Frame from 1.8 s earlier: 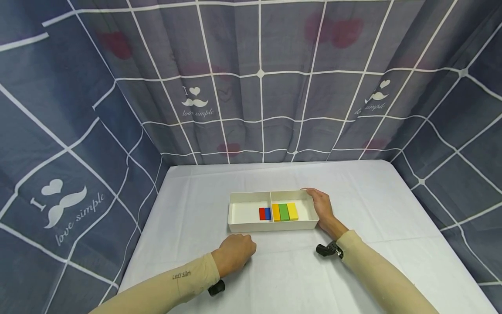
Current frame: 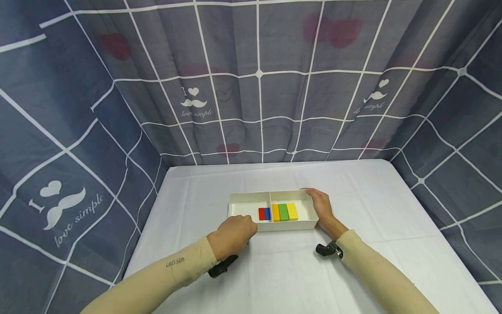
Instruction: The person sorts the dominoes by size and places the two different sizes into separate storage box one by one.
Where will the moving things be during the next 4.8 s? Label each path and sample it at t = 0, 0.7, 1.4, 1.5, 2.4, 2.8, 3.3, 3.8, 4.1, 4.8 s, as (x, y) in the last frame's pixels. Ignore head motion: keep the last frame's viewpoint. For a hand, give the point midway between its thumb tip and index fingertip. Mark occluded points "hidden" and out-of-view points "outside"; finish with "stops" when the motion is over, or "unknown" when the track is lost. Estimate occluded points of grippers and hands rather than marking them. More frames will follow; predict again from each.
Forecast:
dark green domino: hidden (248, 225) (250, 218) (250, 217) (254, 214) (255, 214) (257, 215) (258, 215) (258, 216) hidden
left hand: (242, 241) (243, 224) (245, 217) (246, 216) (250, 214) (251, 213) (252, 213) (253, 216) stops

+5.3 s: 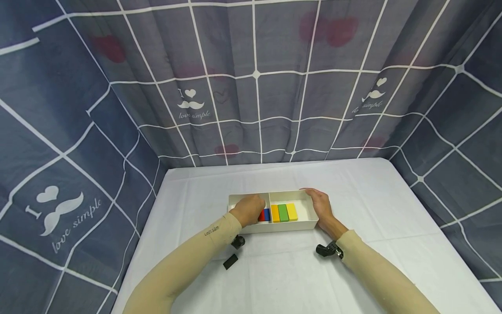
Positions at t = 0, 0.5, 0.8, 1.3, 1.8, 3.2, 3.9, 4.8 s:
left hand: (255, 217) (254, 218) (252, 216) (249, 216) (249, 220) (236, 247) (225, 261) (223, 268)

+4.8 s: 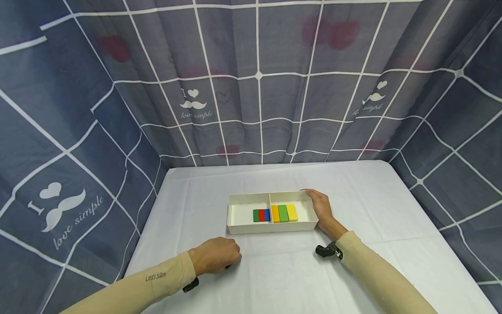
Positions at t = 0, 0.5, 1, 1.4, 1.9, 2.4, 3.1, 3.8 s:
black domino: (228, 266) (228, 266) (230, 266) (232, 265) (235, 256) (240, 243) (241, 224) (244, 214)
left hand: (224, 267) (224, 265) (227, 265) (226, 265) (228, 260) (233, 248) (233, 230) (239, 220)

